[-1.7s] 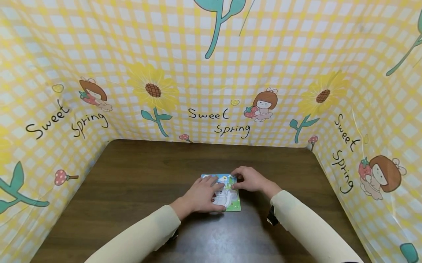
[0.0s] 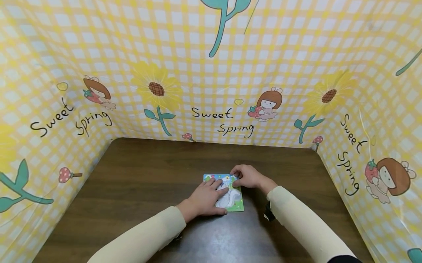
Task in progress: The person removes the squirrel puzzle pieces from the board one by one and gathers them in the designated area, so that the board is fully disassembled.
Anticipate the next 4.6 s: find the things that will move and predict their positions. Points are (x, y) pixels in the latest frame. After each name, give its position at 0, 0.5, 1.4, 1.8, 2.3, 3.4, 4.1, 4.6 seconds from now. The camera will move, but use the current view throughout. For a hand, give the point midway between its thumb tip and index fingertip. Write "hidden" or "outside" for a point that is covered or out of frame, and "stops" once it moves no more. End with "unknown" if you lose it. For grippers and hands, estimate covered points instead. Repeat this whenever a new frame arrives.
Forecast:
green corner puzzle piece with flower: (234, 180) (234, 180) (233, 180) (237, 180) (265, 181) (290, 185) stops
right hand: (225, 179) (225, 180) (225, 177) (231, 174) (259, 175) (283, 180) (277, 175) (240, 176)

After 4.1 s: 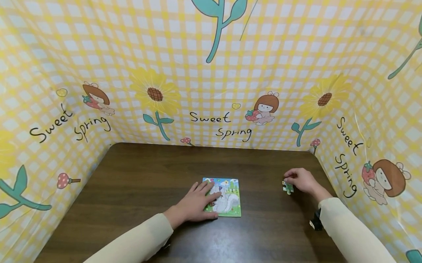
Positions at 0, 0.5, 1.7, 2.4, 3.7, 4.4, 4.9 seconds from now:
blue sky edge puzzle piece: (221, 183) (221, 183) (221, 183) (220, 183) (220, 182) (249, 178) (267, 184)
right hand: (276, 178) (238, 179) (216, 183) (215, 182) (216, 178) (245, 174) (261, 180)

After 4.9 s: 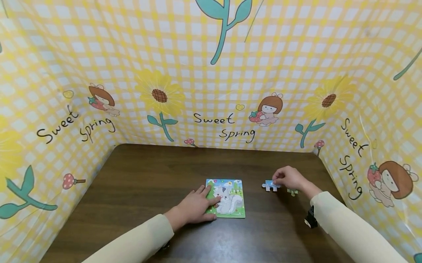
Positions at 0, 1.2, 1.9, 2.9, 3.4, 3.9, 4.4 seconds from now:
right hand: (265, 181) (266, 183) (232, 177) (209, 186) (208, 184) stops

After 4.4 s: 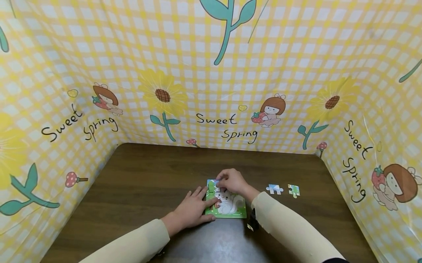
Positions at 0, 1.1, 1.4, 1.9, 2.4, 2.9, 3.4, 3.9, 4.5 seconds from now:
corner puzzle piece with green tree: (213, 186) (253, 181) (255, 185) (255, 187) (256, 187) hidden hidden hidden hidden
right hand: (210, 182) (248, 177) (250, 180) (250, 182) (250, 182) (239, 186) (230, 193) stops

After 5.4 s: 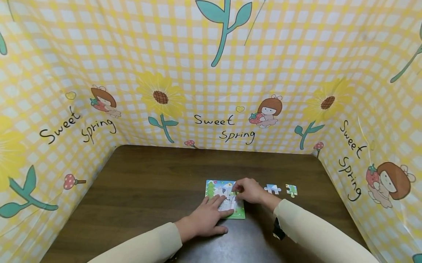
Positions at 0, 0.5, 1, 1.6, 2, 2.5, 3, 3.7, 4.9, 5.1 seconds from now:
edge puzzle piece with squirrel tail: (236, 199) (235, 198) (237, 198) (273, 197) (292, 205) (296, 209) stops
right hand: (226, 194) (229, 194) (233, 191) (268, 191) (287, 199) (291, 204) (290, 205) (281, 198) (220, 195) (219, 195)

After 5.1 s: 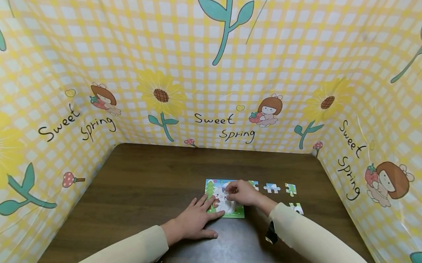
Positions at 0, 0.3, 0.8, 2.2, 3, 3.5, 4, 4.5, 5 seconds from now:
white center puzzle piece with squirrel face: (224, 198) (224, 198) (224, 198) (253, 198) (277, 207) stops
right hand: (219, 194) (218, 194) (217, 192) (245, 188) (267, 197) (267, 199) (266, 199) (259, 194) (230, 182)

